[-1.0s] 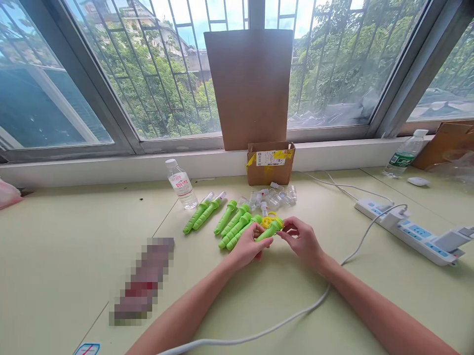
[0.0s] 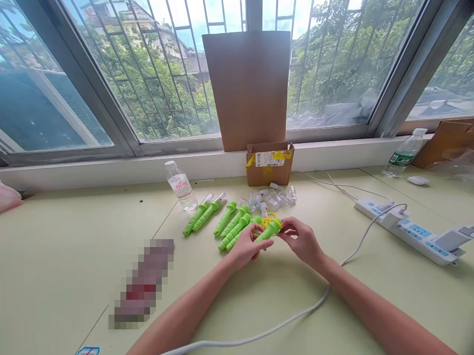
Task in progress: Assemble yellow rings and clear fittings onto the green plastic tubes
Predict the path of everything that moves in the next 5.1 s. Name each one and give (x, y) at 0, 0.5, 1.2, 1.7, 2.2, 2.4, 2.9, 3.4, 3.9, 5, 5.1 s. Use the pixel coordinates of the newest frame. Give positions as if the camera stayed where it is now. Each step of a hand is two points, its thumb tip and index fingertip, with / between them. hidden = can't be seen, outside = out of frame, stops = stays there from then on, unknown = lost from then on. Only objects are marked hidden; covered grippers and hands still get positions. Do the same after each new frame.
left hand: (273, 239)/(265, 235) (273, 237)/(270, 245) (274, 241)/(267, 237) (273, 238)/(268, 241) (270, 235)/(267, 239) (270, 234)/(266, 239) (270, 234)/(272, 241) (275, 243)/(266, 240) (274, 241)/(265, 240) (271, 233)/(275, 243) (270, 233)/(274, 243)

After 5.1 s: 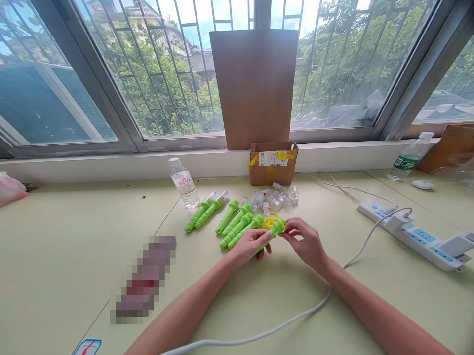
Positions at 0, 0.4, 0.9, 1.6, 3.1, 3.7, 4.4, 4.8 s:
left hand: (272, 232)/(276, 243) (276, 240)/(271, 240) (273, 234)/(274, 245) (274, 238)/(268, 240) (274, 235)/(272, 242) (277, 240)/(267, 239) (274, 236)/(267, 240) (272, 233)/(273, 243)

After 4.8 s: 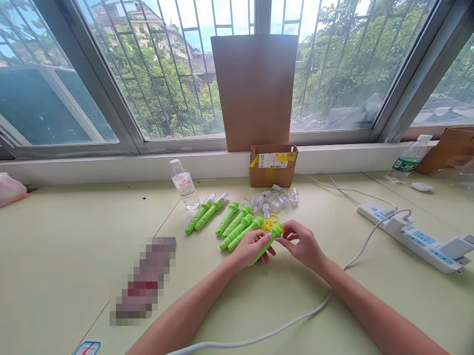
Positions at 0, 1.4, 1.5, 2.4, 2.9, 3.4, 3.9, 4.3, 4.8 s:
left hand: (273, 234)/(273, 244) (278, 245)/(269, 240) (278, 245)/(268, 242) (278, 243)/(270, 242) (275, 236)/(272, 248) (276, 240)/(270, 242) (274, 237)/(273, 239) (277, 243)/(268, 238) (275, 236)/(276, 244)

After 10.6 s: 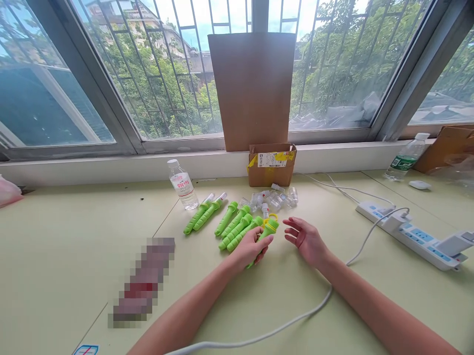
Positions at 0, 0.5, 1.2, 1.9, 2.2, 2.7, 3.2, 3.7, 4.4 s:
right hand: (294, 219)/(290, 220) (289, 223)/(289, 225) (289, 223)/(287, 224) (297, 216)/(285, 218) (293, 218)/(287, 218) (287, 225)/(285, 225) (286, 225)/(284, 228) (286, 226)/(284, 228) (294, 217)/(284, 224)

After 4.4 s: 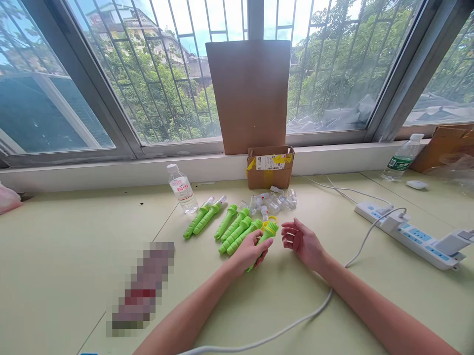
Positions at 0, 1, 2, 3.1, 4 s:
clear plastic fitting: (264, 212) (264, 212) (265, 211) (283, 212) (284, 224)
left hand: (274, 239)/(271, 240) (275, 240)/(271, 239) (267, 232)/(263, 236) (269, 233)/(265, 235) (270, 242)/(268, 237)
right hand: (295, 219)/(284, 226) (287, 224)/(287, 233) (271, 218)/(265, 216) (284, 215)/(279, 210) (292, 215)/(288, 221)

